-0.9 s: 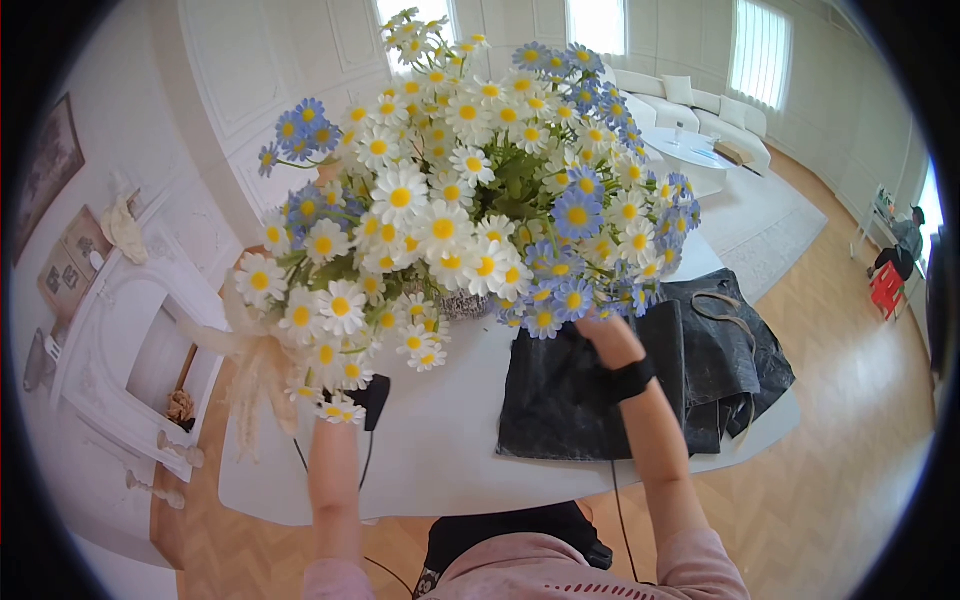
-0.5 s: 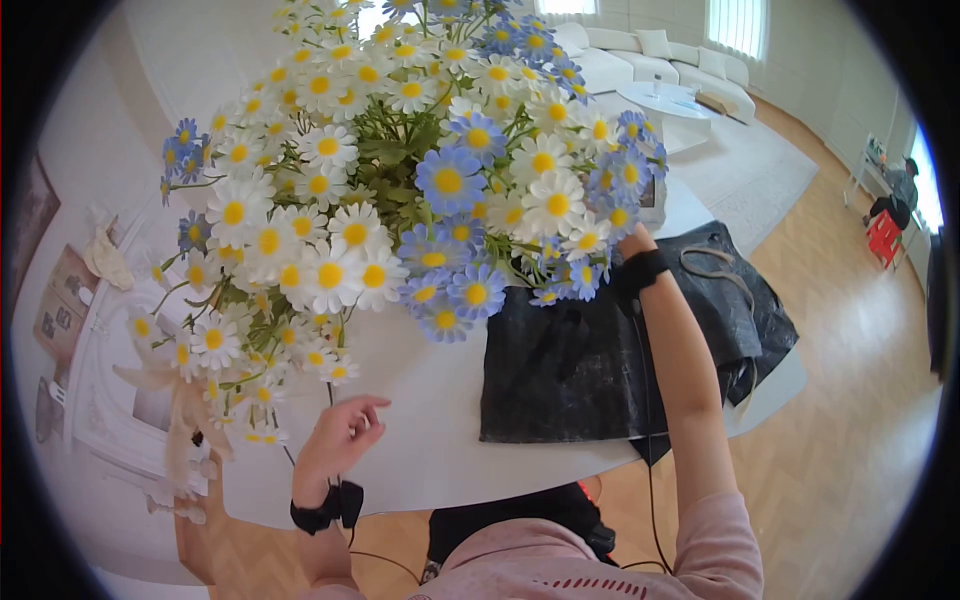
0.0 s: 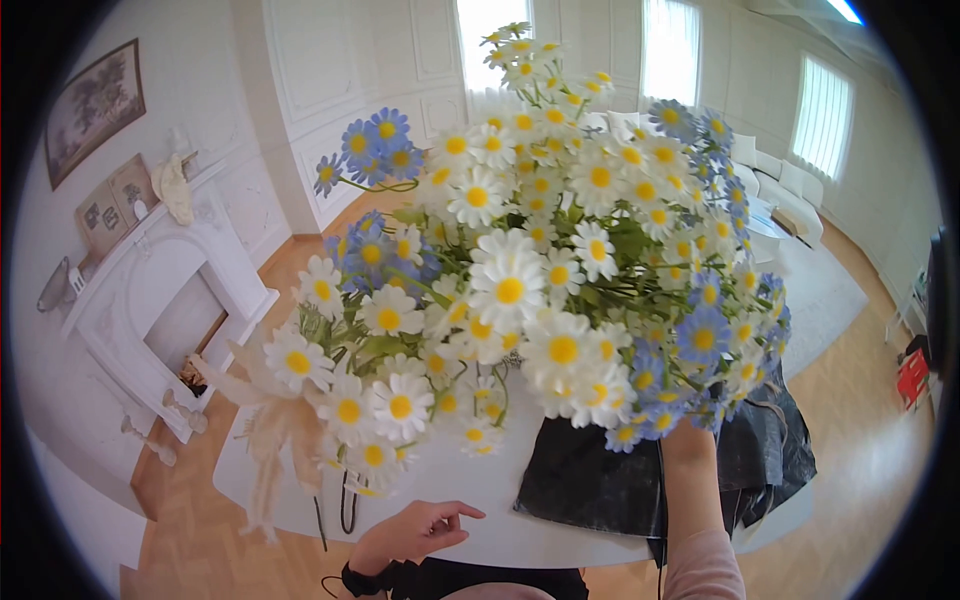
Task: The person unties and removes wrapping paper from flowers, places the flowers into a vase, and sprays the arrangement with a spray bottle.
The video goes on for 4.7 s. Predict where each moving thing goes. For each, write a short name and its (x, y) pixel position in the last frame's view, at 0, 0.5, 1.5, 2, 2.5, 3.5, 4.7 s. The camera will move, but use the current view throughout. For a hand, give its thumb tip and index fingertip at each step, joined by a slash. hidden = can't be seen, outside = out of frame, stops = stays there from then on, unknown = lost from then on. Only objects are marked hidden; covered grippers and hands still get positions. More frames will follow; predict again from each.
green spray bottle with black trigger: hidden hidden (677, 579) (444, 552) (527, 552) (474, 556) (630, 586)
left hand: (463, 535)/(479, 515) (472, 546)/(494, 523) (610, 594)/(626, 526) (479, 565)/(460, 507) (450, 562)/(440, 499) (453, 511)/(459, 482) (436, 507)/(442, 484)
right hand: (634, 353)/(631, 336) (657, 338)/(664, 320) (707, 583)/(764, 540) (404, 570)/(400, 529) (538, 553)/(549, 495) (456, 570)/(444, 520) outside/(768, 536)

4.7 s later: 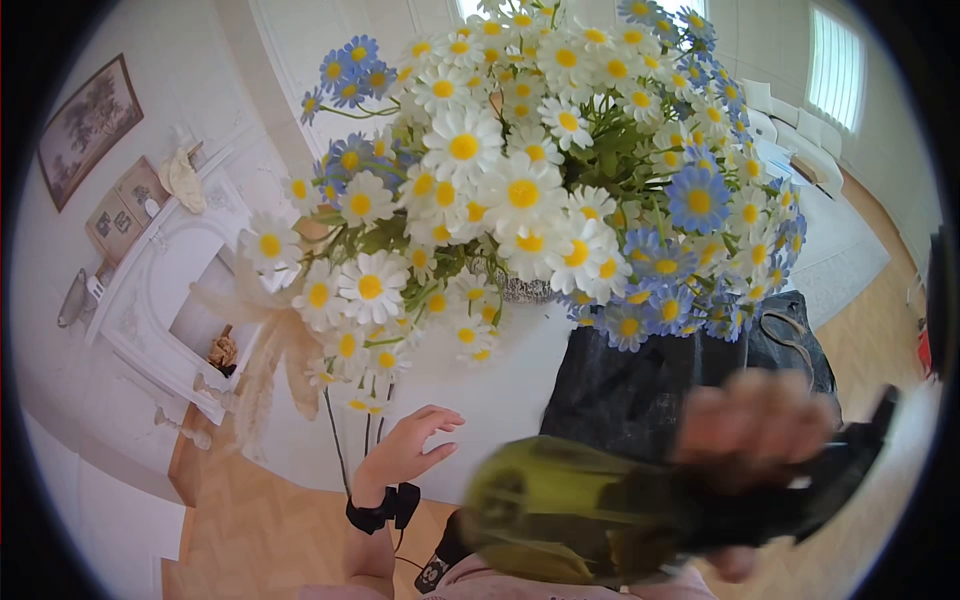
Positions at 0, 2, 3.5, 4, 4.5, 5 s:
green spray bottle with black trigger: (645, 513) (826, 260) (523, 494) (604, 473) (611, 443) (586, 514)
left hand: (454, 448)/(461, 423) (407, 461)/(417, 430) (424, 435)/(460, 418) (426, 443)/(454, 430) (405, 442)/(426, 426) (427, 444)/(445, 431)
right hand: (699, 577)/(805, 453) (820, 223)/(811, 193) (520, 497)/(511, 477) (654, 457)/(664, 415) (626, 424)/(636, 364) (588, 519)/(572, 503)

